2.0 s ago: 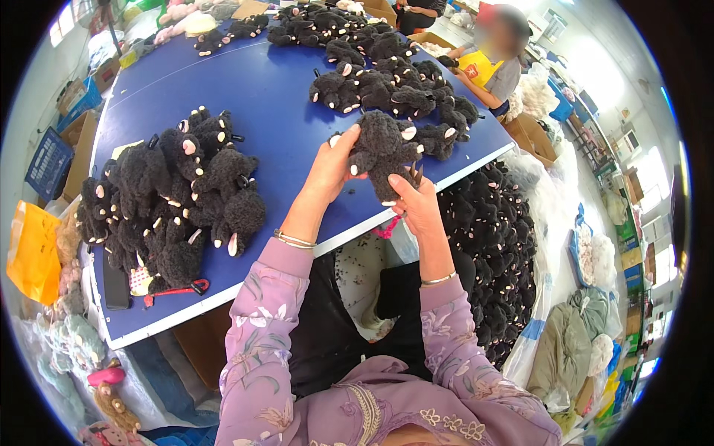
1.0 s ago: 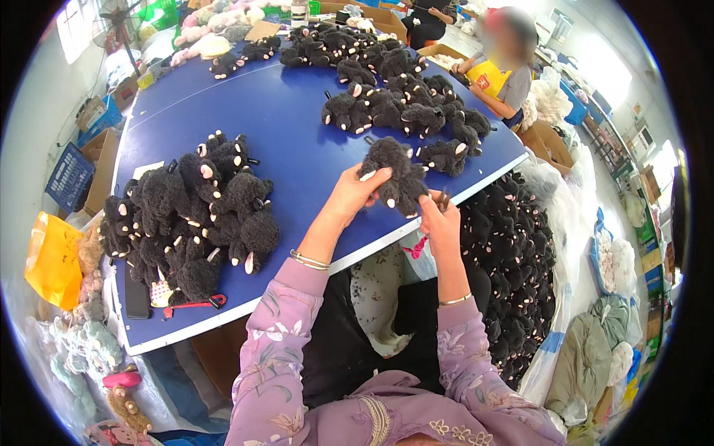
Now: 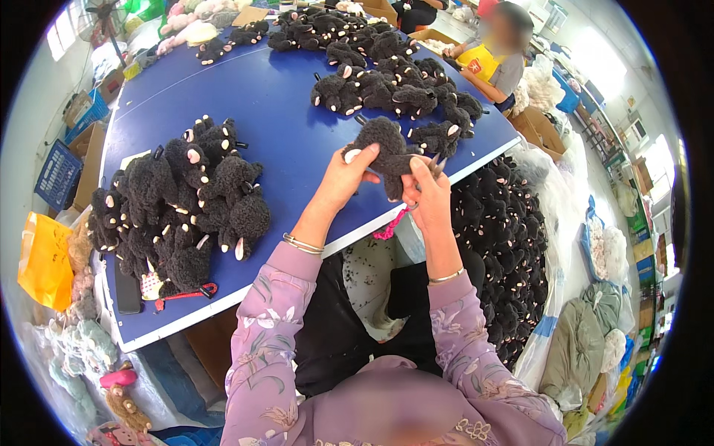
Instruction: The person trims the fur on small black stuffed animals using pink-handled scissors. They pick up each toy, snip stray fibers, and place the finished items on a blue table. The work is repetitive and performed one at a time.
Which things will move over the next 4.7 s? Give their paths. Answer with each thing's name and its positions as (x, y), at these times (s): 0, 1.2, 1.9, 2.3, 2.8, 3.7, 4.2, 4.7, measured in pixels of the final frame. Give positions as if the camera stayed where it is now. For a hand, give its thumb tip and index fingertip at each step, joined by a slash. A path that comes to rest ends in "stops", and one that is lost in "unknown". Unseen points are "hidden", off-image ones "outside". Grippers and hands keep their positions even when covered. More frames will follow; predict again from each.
black plush lamb: (385, 151) (186, 160) (211, 176) (212, 190) stops
black plush lamb: (435, 138) (435, 138) (436, 138) (430, 141) (404, 167) (401, 178) (376, 152) (393, 147)
small scissors with pink cord: (435, 168) (430, 171) (465, 142) (456, 133) (447, 146) (430, 124) (446, 165) (435, 172)
left hand: (375, 145)/(382, 149) (186, 154)/(165, 136) (215, 161)/(197, 133) (357, 172)/(361, 148) (396, 173)/(391, 157) (410, 202)/(410, 181) (350, 131)/(384, 132) (392, 166)/(400, 168)
right hand: (416, 161)/(409, 163) (413, 172)/(409, 172) (455, 137)/(460, 132) (441, 130)/(441, 133) (425, 143)/(416, 137) (408, 121)/(412, 137) (439, 149)/(423, 162) (411, 168)/(408, 165)

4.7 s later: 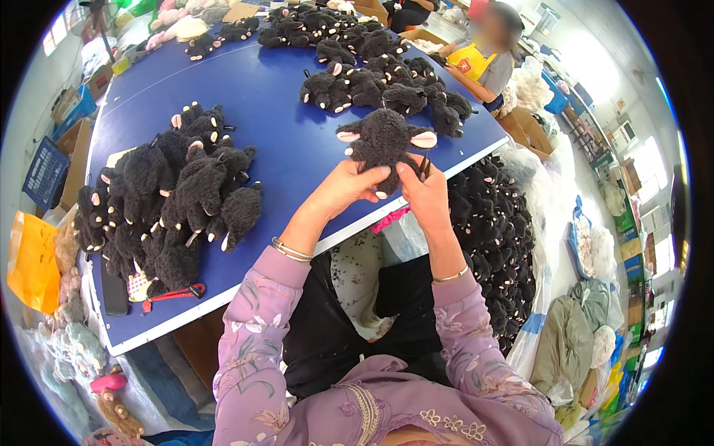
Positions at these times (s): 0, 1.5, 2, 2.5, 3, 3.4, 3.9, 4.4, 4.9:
black plush lamb: (384, 145) (401, 160) (409, 164) (404, 170) (419, 158) (410, 162) (373, 141) (372, 145) (573, 185)
small scissors with pink cord: (424, 171) (436, 154) (445, 159) (434, 163) (454, 153) (446, 143) (424, 170) (424, 174) (441, 153)
left hand: (382, 164)/(389, 165) (373, 170)/(369, 159) (375, 183)/(368, 176) (378, 190)/(378, 183) (379, 184)/(383, 178) (399, 187)/(406, 169) (374, 160)/(377, 156) (370, 166)/(373, 163) (340, 115)/(335, 110)
right hand: (401, 166)/(397, 163) (415, 152)/(409, 160) (427, 156)/(419, 156) (418, 159)/(412, 162) (435, 145)/(427, 144) (425, 140)/(416, 143) (416, 153)/(403, 157) (408, 163)/(401, 170) (423, 146)/(419, 147)

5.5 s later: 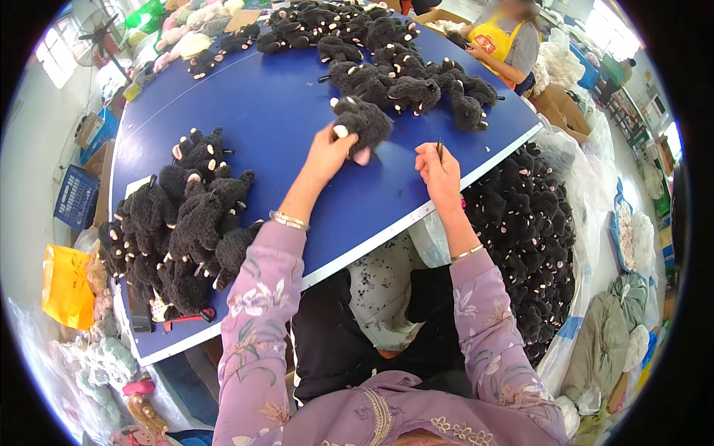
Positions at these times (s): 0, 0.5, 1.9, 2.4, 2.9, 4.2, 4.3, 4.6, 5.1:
black plush lamb: (361, 125) (386, 153) (392, 199) (401, 174) (410, 186) (370, 145) (369, 146) (375, 148) (378, 155)
small scissors with pink cord: (440, 153) (426, 151) (435, 158) (446, 148) (452, 143) (414, 164) (412, 164) (408, 166) hidden
left hand: (351, 135)/(354, 129) (366, 168)/(372, 166) (378, 190)/(390, 191) (368, 158)/(387, 156) (395, 208)/(402, 202) (376, 157)/(380, 153) (373, 154)/(379, 151) (360, 143)/(368, 144) (370, 156)/(374, 156)
right hand: (429, 146)/(418, 153) (403, 154)/(403, 153) (412, 162)/(411, 169) (428, 140)/(423, 150) (432, 138)/(429, 150) (392, 171)/(391, 163) (391, 173)/(390, 165) (392, 177)/(393, 169) (387, 164)/(395, 153)

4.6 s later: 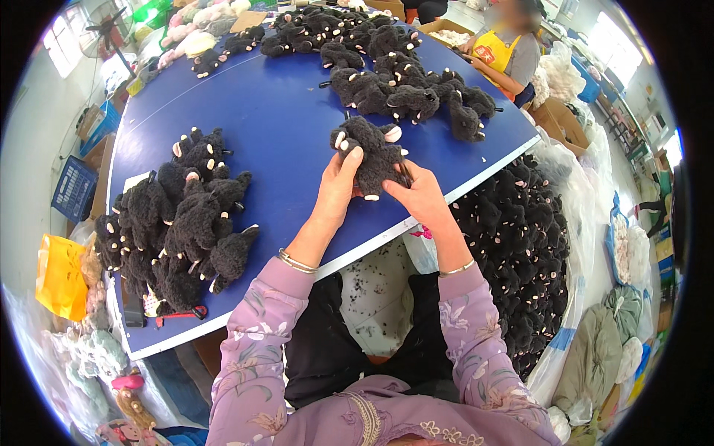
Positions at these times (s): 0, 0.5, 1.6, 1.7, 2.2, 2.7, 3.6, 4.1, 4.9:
black plush lamb: (371, 154) (375, 161) (366, 156) (372, 158) (371, 164) (375, 165) (377, 162) (553, 213) hidden
black plush lamb: (465, 120) (465, 120) (465, 120) (465, 120) (465, 120) (465, 120) (465, 120) (459, 117) (376, 167)
small scissors with pink cord: (404, 173) hidden (415, 179) (410, 179) (413, 168) (422, 164) (425, 160) (426, 153) (427, 141)
left hand: (357, 148)/(364, 150) (366, 162)/(370, 162) (332, 145)/(362, 143) (329, 143)/(363, 141) (318, 142)/(367, 148) (326, 142)/(367, 148) (330, 143)/(362, 143) (333, 142)/(355, 138) (372, 173)/(377, 166)
right hand: (387, 184)/(388, 175) (383, 170)/(391, 160) (421, 151)/(396, 163) (415, 153)/(394, 163) (385, 172)/(388, 169) (402, 162)/(397, 168) (411, 158)/(408, 154) (455, 129)/(470, 119) (410, 135)/(403, 147)

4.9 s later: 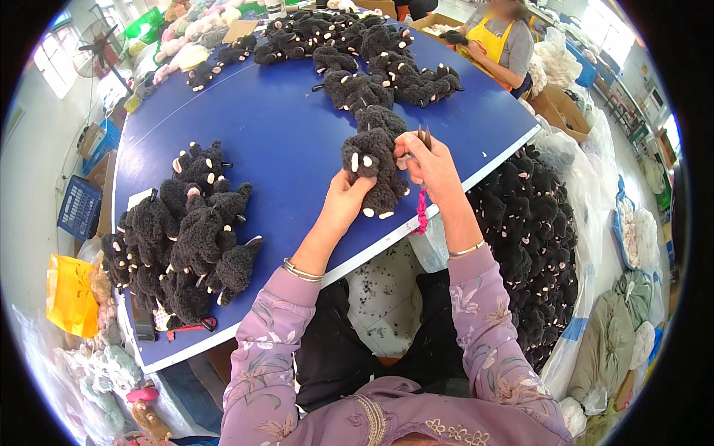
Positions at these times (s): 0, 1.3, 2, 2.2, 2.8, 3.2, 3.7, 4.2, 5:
black plush lamb: (375, 169) (375, 167) (392, 184) (396, 180) (398, 171) (393, 172) (411, 190) (415, 185) (375, 153)
small scissors with pink cord: (424, 140) (422, 145) (414, 154) (424, 145) (434, 139) (431, 144) (443, 140) (453, 136) (431, 156)
left hand: (371, 177)/(376, 169) (349, 150)/(370, 148) (379, 177)/(372, 174) (385, 179)/(374, 179) (389, 194)/(381, 204) (389, 193)/(392, 196) (404, 235)/(409, 237) (402, 241)/(412, 236) (360, 166)/(369, 163)
right hand: (406, 136)/(400, 148) (401, 146)/(398, 146) (396, 156)/(392, 160) (408, 145)/(404, 151) (416, 141)/(406, 136) (411, 140)/(408, 149) (422, 136)/(424, 148) (434, 131)/(431, 141) (431, 128)/(411, 139)

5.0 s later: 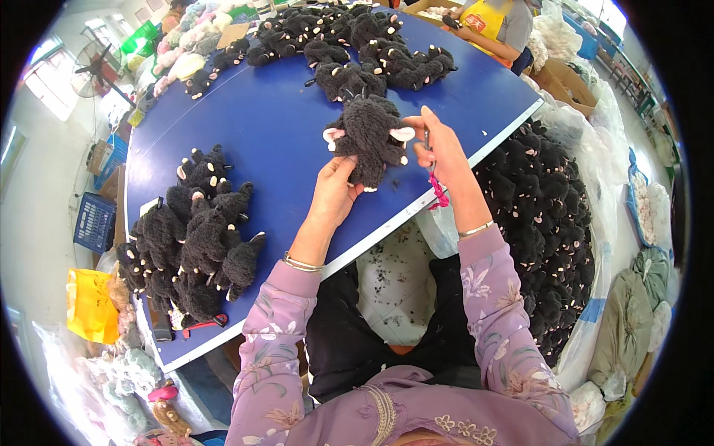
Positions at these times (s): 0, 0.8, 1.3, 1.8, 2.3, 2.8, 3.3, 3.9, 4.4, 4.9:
black plush lamb: (368, 142) (149, 168) (159, 180) stops
black plush lamb: (374, 108) (375, 119) (366, 134) (357, 145) (357, 167) (374, 178) (363, 166) (380, 145) (366, 146) (372, 142)
small scissors with pink cord: (427, 139) (406, 126) (412, 144) (414, 137) (411, 145) (398, 147) (406, 181) (406, 178) (415, 134) (420, 136)
left hand: (356, 156)/(365, 152) (294, 139)/(306, 123) (359, 156)/(347, 136) (336, 148)/(347, 155) (336, 148)/(350, 151) (340, 147)/(354, 157) (337, 146)/(360, 142) (361, 158)/(356, 149) (348, 152)/(348, 143) (357, 155)/(353, 146)
right hand: (424, 111)/(406, 124) (391, 137)/(406, 118) (394, 150)/(392, 163) (393, 139)/(390, 145) (392, 140)/(395, 158) (375, 159)/(372, 156) (382, 147)/(382, 153) (397, 131)/(390, 128) (397, 129)/(396, 136) (397, 134)/(396, 139)

